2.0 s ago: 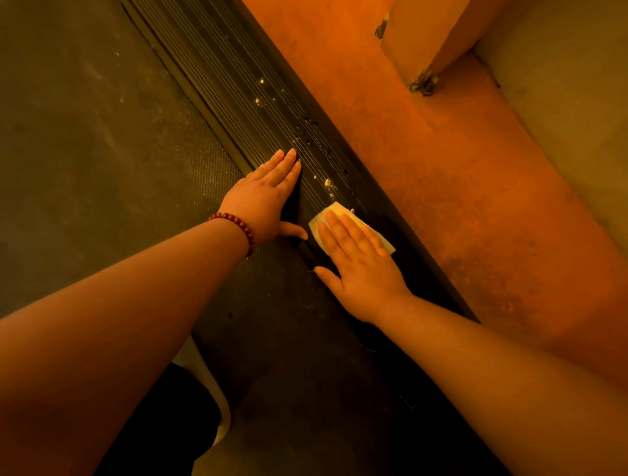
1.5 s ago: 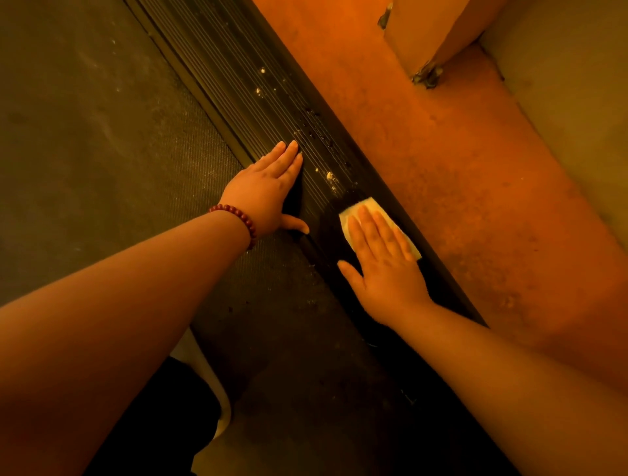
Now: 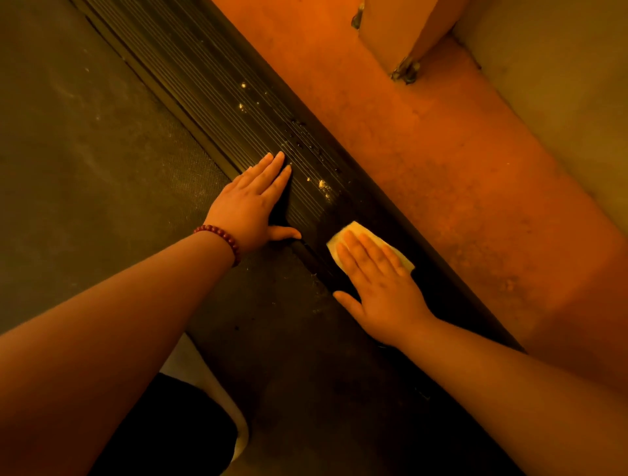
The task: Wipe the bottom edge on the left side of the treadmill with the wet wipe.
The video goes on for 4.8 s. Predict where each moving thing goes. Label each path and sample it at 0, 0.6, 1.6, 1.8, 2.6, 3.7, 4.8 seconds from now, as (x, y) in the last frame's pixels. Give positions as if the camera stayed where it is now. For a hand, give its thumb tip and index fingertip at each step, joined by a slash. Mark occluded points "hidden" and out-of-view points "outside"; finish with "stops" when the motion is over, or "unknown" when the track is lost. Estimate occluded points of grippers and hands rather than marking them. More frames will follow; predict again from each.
folded pale wet wipe: (367, 251) (321, 219) (336, 190) (366, 229) (315, 172) (306, 209) (302, 154)
left hand: (301, 232)/(288, 159) (282, 209)/(271, 143) (283, 207)/(271, 140) (285, 205)/(258, 124) (240, 176)/(245, 107) (238, 163)/(248, 105) (247, 161)/(240, 89)
right hand: (336, 287)/(344, 239) (290, 254)/(299, 208) (303, 218)/(317, 175) (329, 255)/(346, 216) (274, 200)/(298, 155) (267, 241)/(288, 192) (267, 182)/(285, 137)

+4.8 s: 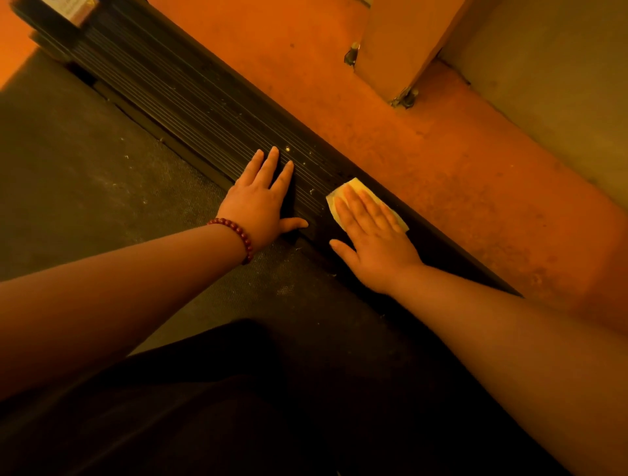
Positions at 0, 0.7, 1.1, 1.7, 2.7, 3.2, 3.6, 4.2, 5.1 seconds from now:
folded pale wet wipe: (364, 208) (395, 226) (395, 231) (356, 221) (329, 228) (327, 226) (340, 220) (325, 164) (303, 159)
left hand: (306, 221)/(289, 154) (305, 220)/(289, 154) (302, 217)/(288, 153) (280, 206)/(268, 151) (268, 198)/(263, 148) (262, 197)/(261, 148) (267, 190)/(259, 140) (273, 190)/(261, 136) (253, 181)/(234, 125)
right hand: (332, 239)/(343, 194) (366, 261)/(371, 216) (364, 266)/(369, 225) (328, 260)/(333, 209) (305, 269)/(303, 217) (302, 263)/(302, 217) (315, 254)/(317, 208) (294, 194)/(304, 149) (272, 192)/(280, 145)

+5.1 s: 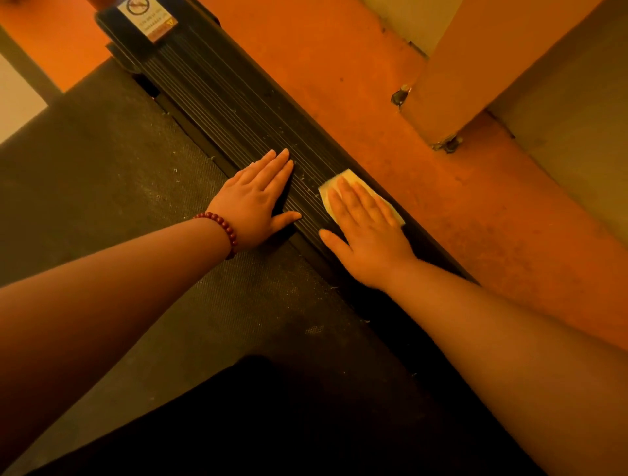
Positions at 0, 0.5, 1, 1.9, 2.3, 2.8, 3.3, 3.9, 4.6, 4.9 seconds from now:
folded pale wet wipe: (358, 199) (345, 195) (325, 205) (316, 210) (335, 193) (351, 196) (336, 167) (303, 130) (312, 182) (287, 173)
left hand: (300, 213)/(291, 155) (293, 200)/(281, 142) (282, 202)/(278, 147) (281, 200)/(278, 143) (288, 191)/(275, 134) (292, 181)/(275, 130) (285, 171)/(265, 118) (276, 162)/(253, 110) (244, 168)/(245, 127) (244, 166)/(245, 124)
right hand: (321, 229)/(335, 182) (310, 224)/(319, 178) (297, 244)/(301, 194) (292, 257)/(292, 206) (310, 236)/(308, 187) (321, 230)/(328, 189) (303, 201)/(313, 159) (274, 161)/(280, 121) (284, 220)/(288, 177) (261, 215)/(261, 168)

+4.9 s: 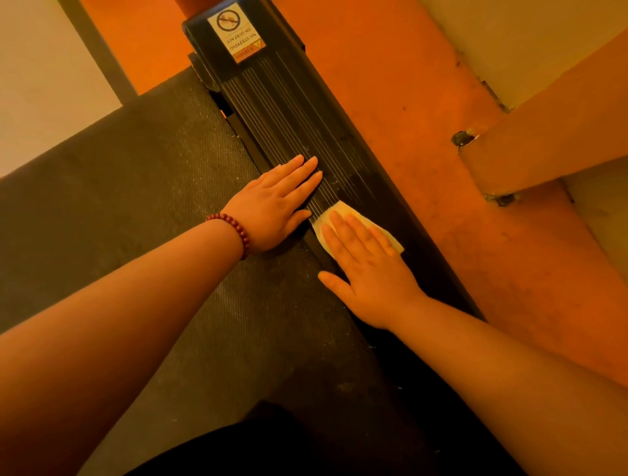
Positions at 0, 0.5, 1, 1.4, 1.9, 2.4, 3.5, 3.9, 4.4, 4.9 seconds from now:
folded pale wet wipe: (354, 232) (375, 217) (384, 206) (366, 165) (367, 181) (356, 200) (354, 192) (362, 212) (356, 214) (358, 219)
left hand: (309, 211)/(317, 168) (319, 188)/(311, 148) (322, 183)/(308, 140) (316, 152)/(295, 101) (315, 154)/(295, 103) (313, 155)/(297, 104) (310, 156)/(298, 106) (313, 156)/(299, 106) (312, 155)/(299, 106) (303, 174)/(300, 126)
right hand: (321, 271)/(328, 219) (337, 251)/(350, 201) (345, 239)/(360, 192) (329, 198)/(344, 153) (326, 212)/(344, 170) (315, 225)/(334, 188) (314, 223)/(329, 175) (329, 249)/(333, 197) (323, 250)/(325, 200) (334, 263)/(321, 211)

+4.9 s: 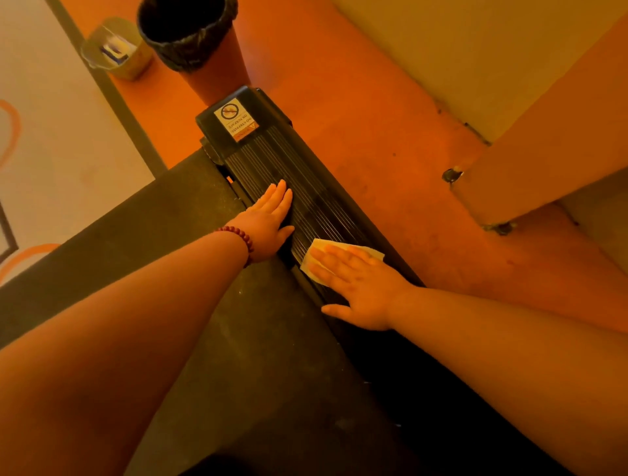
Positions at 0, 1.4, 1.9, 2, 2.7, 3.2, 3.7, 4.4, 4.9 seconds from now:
folded pale wet wipe: (339, 261) (297, 214) (282, 204) (298, 200) (289, 210) (284, 209) (276, 200) (273, 209) (260, 189)
left hand: (291, 226)/(286, 187) (254, 195)/(274, 171) (244, 188)/(261, 157) (246, 189)/(261, 157) (246, 197)/(266, 167) (239, 192)/(259, 164) (232, 182)/(251, 155) (215, 172)/(228, 139) (215, 170)/(230, 139)
right hand: (319, 303)/(307, 256) (257, 229)/(285, 195) (247, 220)/(270, 184) (266, 213)/(288, 179) (252, 224)/(276, 188) (248, 225)/(271, 189) (239, 217)/(260, 181) (239, 233)/(258, 193) (230, 216)/(242, 176)

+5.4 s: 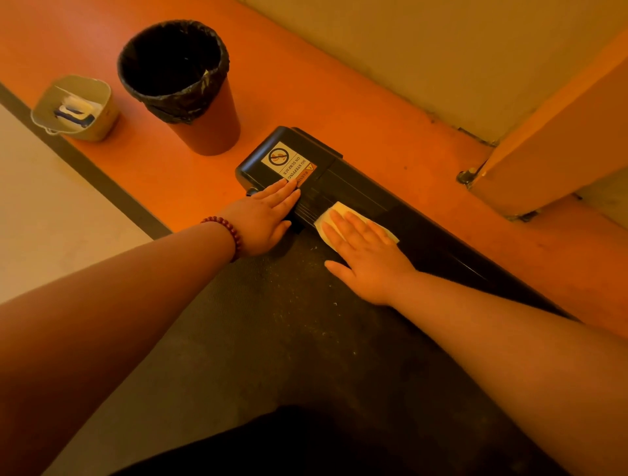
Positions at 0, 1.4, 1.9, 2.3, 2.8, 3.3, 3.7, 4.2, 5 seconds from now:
folded pale wet wipe: (352, 228) (357, 181) (370, 189) (367, 180) (366, 177) (368, 180) (379, 189) (393, 197) (454, 241)
left hand: (291, 219)/(298, 185) (319, 201)/(320, 170) (329, 192)/(322, 167) (348, 182)/(340, 153) (347, 180)/(338, 150) (349, 181)/(342, 152) (350, 182)/(342, 153) (359, 186)/(349, 158) (434, 258)/(391, 188)
right hand: (325, 258)/(325, 216) (329, 206)/(335, 169) (348, 212)/(348, 176) (365, 174)/(358, 167) (354, 165)/(348, 162) (357, 173)/(351, 166) (367, 180)/(362, 173) (382, 189)/(377, 181) (442, 229)/(434, 224)

